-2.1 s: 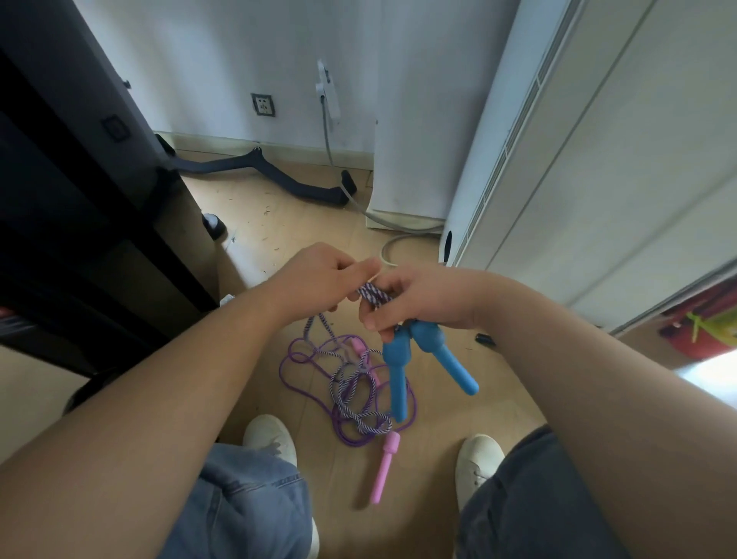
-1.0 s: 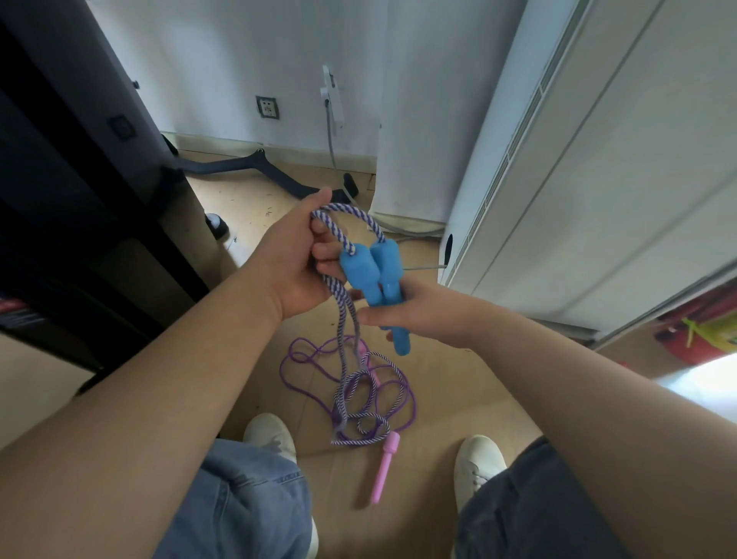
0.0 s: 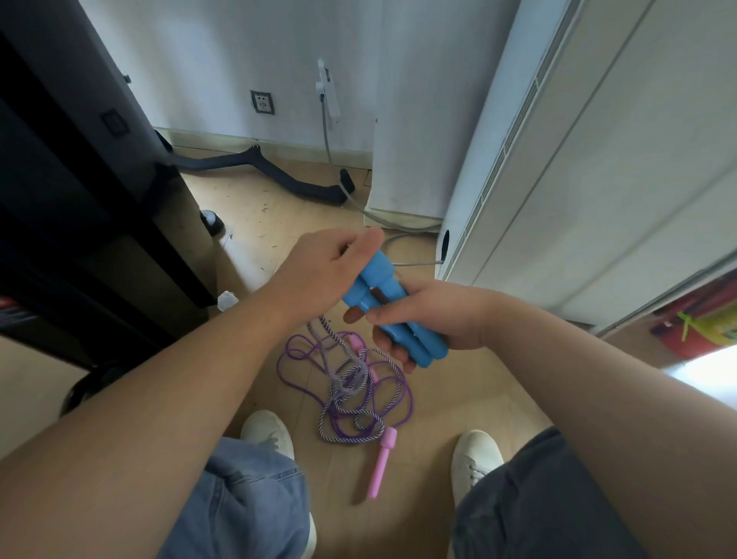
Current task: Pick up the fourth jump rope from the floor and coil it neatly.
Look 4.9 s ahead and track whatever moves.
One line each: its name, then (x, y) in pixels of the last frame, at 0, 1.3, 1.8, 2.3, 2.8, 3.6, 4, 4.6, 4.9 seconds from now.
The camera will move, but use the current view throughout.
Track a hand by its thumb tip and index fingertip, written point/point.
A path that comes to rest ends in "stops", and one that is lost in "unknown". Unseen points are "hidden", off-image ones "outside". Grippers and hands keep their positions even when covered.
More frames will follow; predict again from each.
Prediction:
striped jump rope with blue handles: (381, 302) (379, 287) (340, 338) (378, 251) (374, 307) (408, 254) (377, 339) (406, 249) (401, 298)
left hand: (377, 226)/(363, 269) (401, 314)/(381, 308) (363, 277)/(306, 293) (349, 270)/(349, 298) (381, 290)/(335, 300) (373, 297)/(365, 326) (382, 273)/(330, 283) (367, 281)/(364, 306) (407, 327)/(364, 335)
right hand: (367, 322)/(352, 322) (404, 312)/(406, 310) (368, 343)/(377, 338) (380, 278)/(393, 291) (389, 324)/(396, 322) (414, 279)/(420, 277) (409, 334)/(412, 336) (409, 277)/(418, 285) (422, 308)/(425, 307)

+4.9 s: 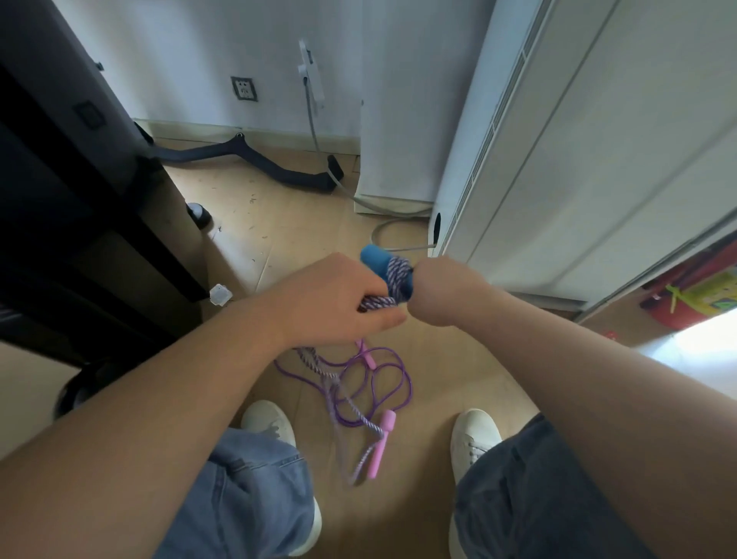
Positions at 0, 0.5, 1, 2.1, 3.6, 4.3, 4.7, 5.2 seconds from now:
striped jump rope with blue handles: (395, 280) (353, 301) (399, 243) (401, 230) (391, 260) (363, 277) (363, 279) (366, 245)
left hand: (402, 308)/(359, 318) (353, 227)/(319, 265) (377, 279)/(342, 310) (398, 287)/(359, 321) (379, 275)/(337, 304) (356, 235)/(351, 267) (344, 236)/(349, 264) (344, 210)/(364, 221)
right hand: (416, 290)/(419, 289) (355, 330)/(375, 324) (418, 265)/(425, 269) (419, 252)/(421, 253) (411, 269)/(409, 265) (389, 274)/(383, 254) (333, 299)/(349, 225) (366, 241)/(367, 260)

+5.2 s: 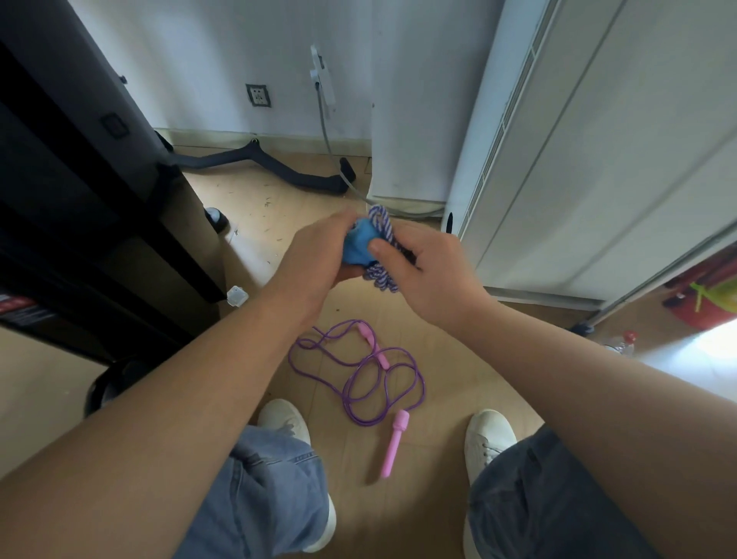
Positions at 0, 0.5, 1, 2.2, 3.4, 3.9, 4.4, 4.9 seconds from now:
striped jump rope with blue handles: (375, 246) (396, 270) (409, 281) (399, 282) (414, 300) (410, 314) (411, 308) (429, 316)
left hand: (353, 212)/(373, 222) (391, 227)/(383, 221) (376, 244)/(408, 236) (371, 242)/(379, 244) (396, 272)/(403, 266) (386, 264)/(400, 275) (369, 255)/(371, 256) (366, 245)/(367, 249)
right hand: (375, 241)/(376, 260) (413, 205)/(392, 230) (405, 226)/(386, 233) (409, 226)/(394, 217) (422, 265)/(421, 251) (404, 277)/(375, 256) (373, 274)/(378, 256) (388, 286)/(394, 279)

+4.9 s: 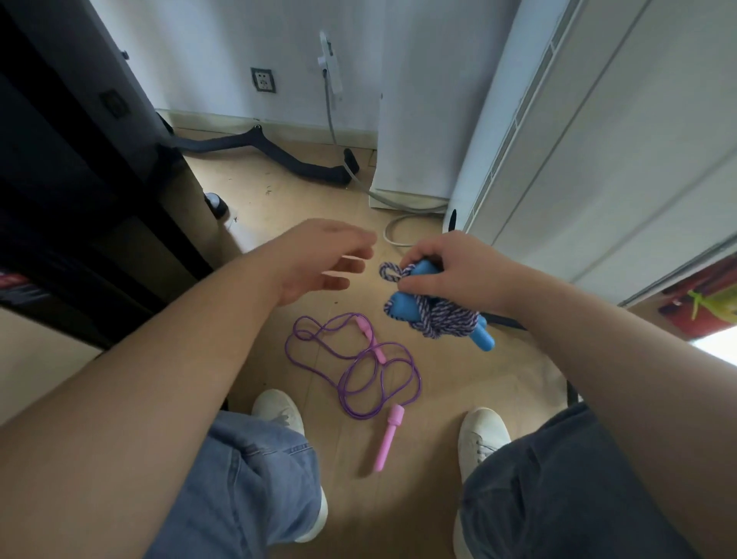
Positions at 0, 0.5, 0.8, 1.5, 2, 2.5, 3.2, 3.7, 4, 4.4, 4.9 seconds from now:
striped jump rope with blue handles: (435, 312) (409, 303) (405, 314) (394, 336) (466, 378) (496, 359) (406, 257) (362, 92) outside hidden hidden
left hand: (374, 237)/(374, 242) (378, 246)/(383, 244) (350, 236)/(359, 225) (403, 261)/(402, 277) (460, 314)/(452, 304) (484, 310)/(469, 305) (402, 206)/(399, 214) (359, 113)/(361, 116) outside unknown
right hand: (395, 280)/(400, 273) (382, 269)/(385, 257) (371, 276)/(372, 269) (397, 279)/(402, 287) (468, 254)/(456, 245) (487, 240)/(482, 227) (403, 215)/(402, 208) (360, 117)/(363, 120) outside outside unknown

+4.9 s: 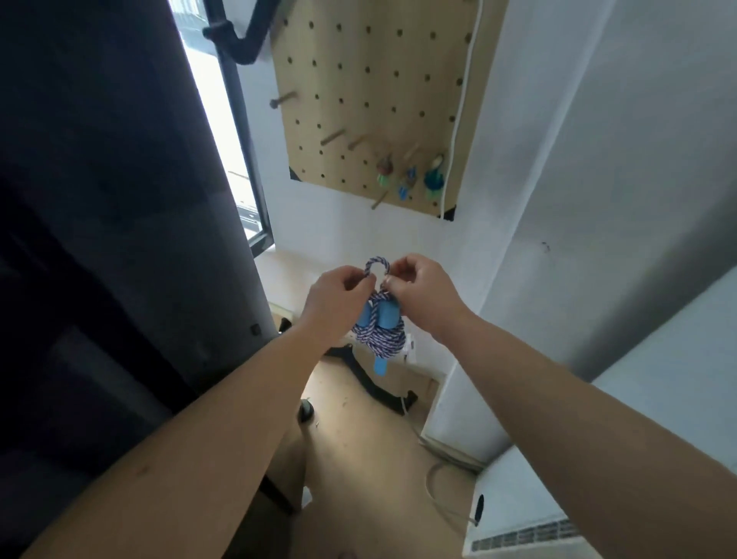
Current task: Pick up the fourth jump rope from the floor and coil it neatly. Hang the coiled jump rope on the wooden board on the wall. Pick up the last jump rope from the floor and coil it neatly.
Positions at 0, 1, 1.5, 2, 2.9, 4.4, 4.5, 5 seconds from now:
striped jump rope with blue handles: (380, 326) (357, 145) (350, 142) (357, 141) (356, 162) hidden hidden hidden
left hand: (372, 272)/(372, 277) (348, 139)/(350, 138) (346, 139)/(349, 142) (341, 138)/(346, 139) (362, 279)/(367, 266) outside outside outside
right hand: (386, 278)/(387, 273) (359, 137)/(360, 137) (359, 138)/(361, 140) (365, 132)/(363, 133) (400, 275)/(395, 271) outside outside outside

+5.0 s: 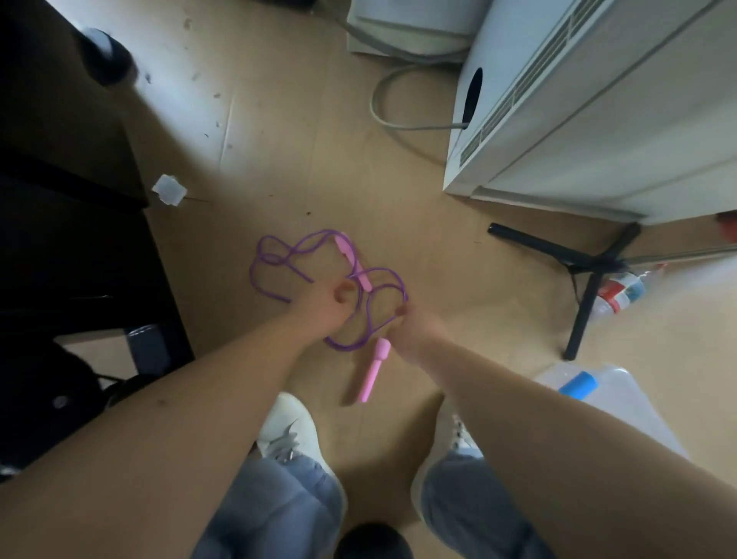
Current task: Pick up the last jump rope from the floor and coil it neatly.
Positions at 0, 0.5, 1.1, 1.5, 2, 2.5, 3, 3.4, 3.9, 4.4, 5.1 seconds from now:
purple jump rope with pink handles: (351, 288) (360, 294) (356, 298) (373, 281) (410, 362) (371, 427) (366, 477) (336, 535) (435, 374) (448, 326) (484, 304)
left hand: (348, 301)/(354, 295) (364, 287)/(361, 262) (344, 293)/(346, 272) (376, 275)/(369, 250) (390, 342)/(392, 325) (347, 389)/(291, 321) (392, 477)/(341, 394) outside/(451, 511) (335, 363)/(375, 294) (490, 232)/(495, 227) (499, 271)/(556, 251)
right hand: (394, 344)/(394, 315) (388, 325)/(397, 290) (389, 289)/(399, 277) (396, 241)/(395, 235) (426, 290)/(408, 293) (492, 380)/(483, 374) (452, 467)/(442, 417) outside/(384, 484) (599, 264)/(561, 225) (506, 227)/(486, 209) (646, 85)/(664, 12)

